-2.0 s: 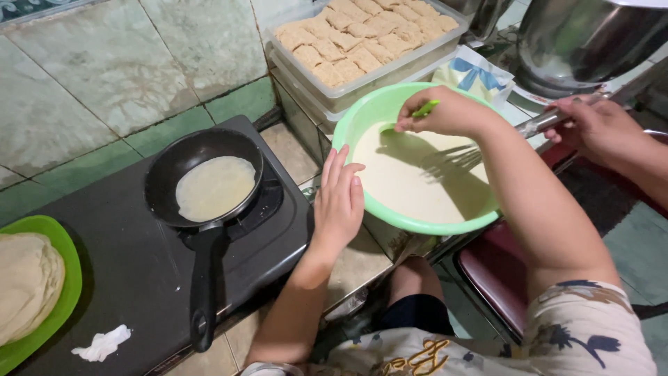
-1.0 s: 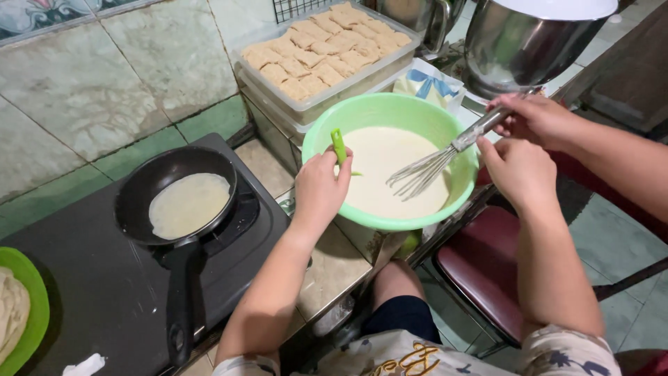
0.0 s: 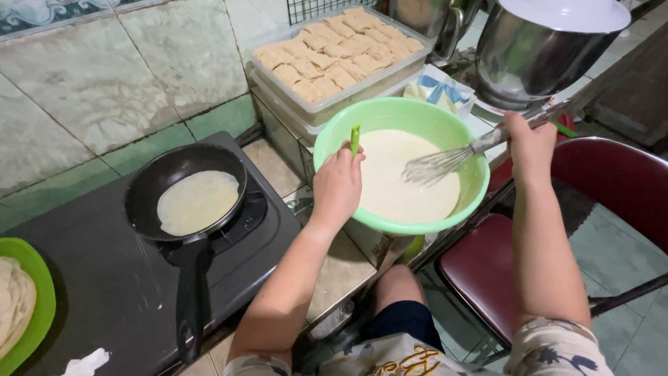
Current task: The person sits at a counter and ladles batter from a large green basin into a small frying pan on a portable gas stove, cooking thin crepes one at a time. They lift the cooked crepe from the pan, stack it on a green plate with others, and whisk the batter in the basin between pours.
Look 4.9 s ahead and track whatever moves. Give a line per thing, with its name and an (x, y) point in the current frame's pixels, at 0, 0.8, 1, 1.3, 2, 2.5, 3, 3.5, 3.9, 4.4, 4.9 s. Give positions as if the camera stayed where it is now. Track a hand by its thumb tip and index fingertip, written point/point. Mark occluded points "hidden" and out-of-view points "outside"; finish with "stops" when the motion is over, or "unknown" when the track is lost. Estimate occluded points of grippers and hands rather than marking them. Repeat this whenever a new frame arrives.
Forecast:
metal wire whisk: (476, 147) (467, 125) (435, 129) (429, 119) (423, 118) (440, 120) (461, 134) (462, 146) (454, 154) (416, 156) (439, 162)
right hand: (507, 114)/(503, 120) (491, 94)/(490, 107) (463, 98)/(467, 113) (454, 90)/(457, 107) (439, 89)/(442, 105) (461, 95)/(464, 104) (489, 105)/(486, 113) (483, 112)/(480, 125) (472, 119)/(471, 135) (437, 125)/(432, 135) (454, 130)/(451, 144)

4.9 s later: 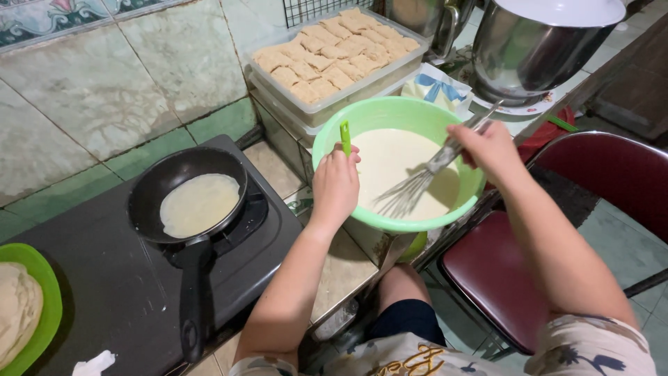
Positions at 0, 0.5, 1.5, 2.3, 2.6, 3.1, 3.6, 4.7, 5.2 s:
metal wire whisk: (438, 162) (473, 175) (475, 159) (486, 159) (450, 127) (456, 148) (443, 123) (420, 135) (455, 160)
small green plastic ladle: (345, 143) (357, 128) (376, 140) (348, 139) stops
left hand: (353, 157)/(351, 152) (362, 138)/(356, 138) (382, 146)/(376, 145) (355, 150)/(350, 152) stops
right hand: (453, 129)/(450, 144) (496, 149)/(493, 156) (484, 149)/(487, 149) (503, 141)/(503, 147) (466, 111)/(466, 120) (478, 123)/(476, 128) (455, 108)/(453, 115) (433, 125)/(432, 130) (481, 136)/(474, 141)

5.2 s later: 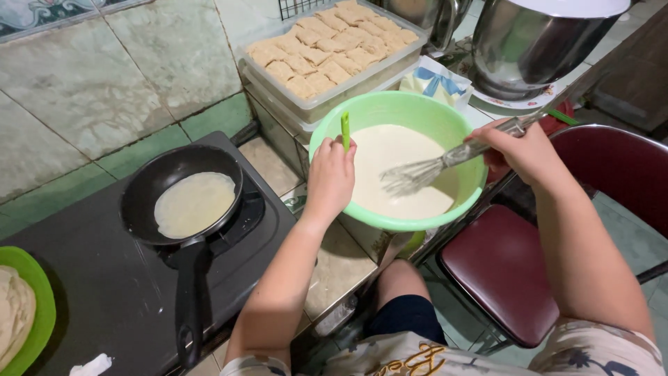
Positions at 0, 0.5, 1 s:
right hand: (482, 132)/(475, 136) (483, 114)/(482, 124) (482, 110)/(481, 118)

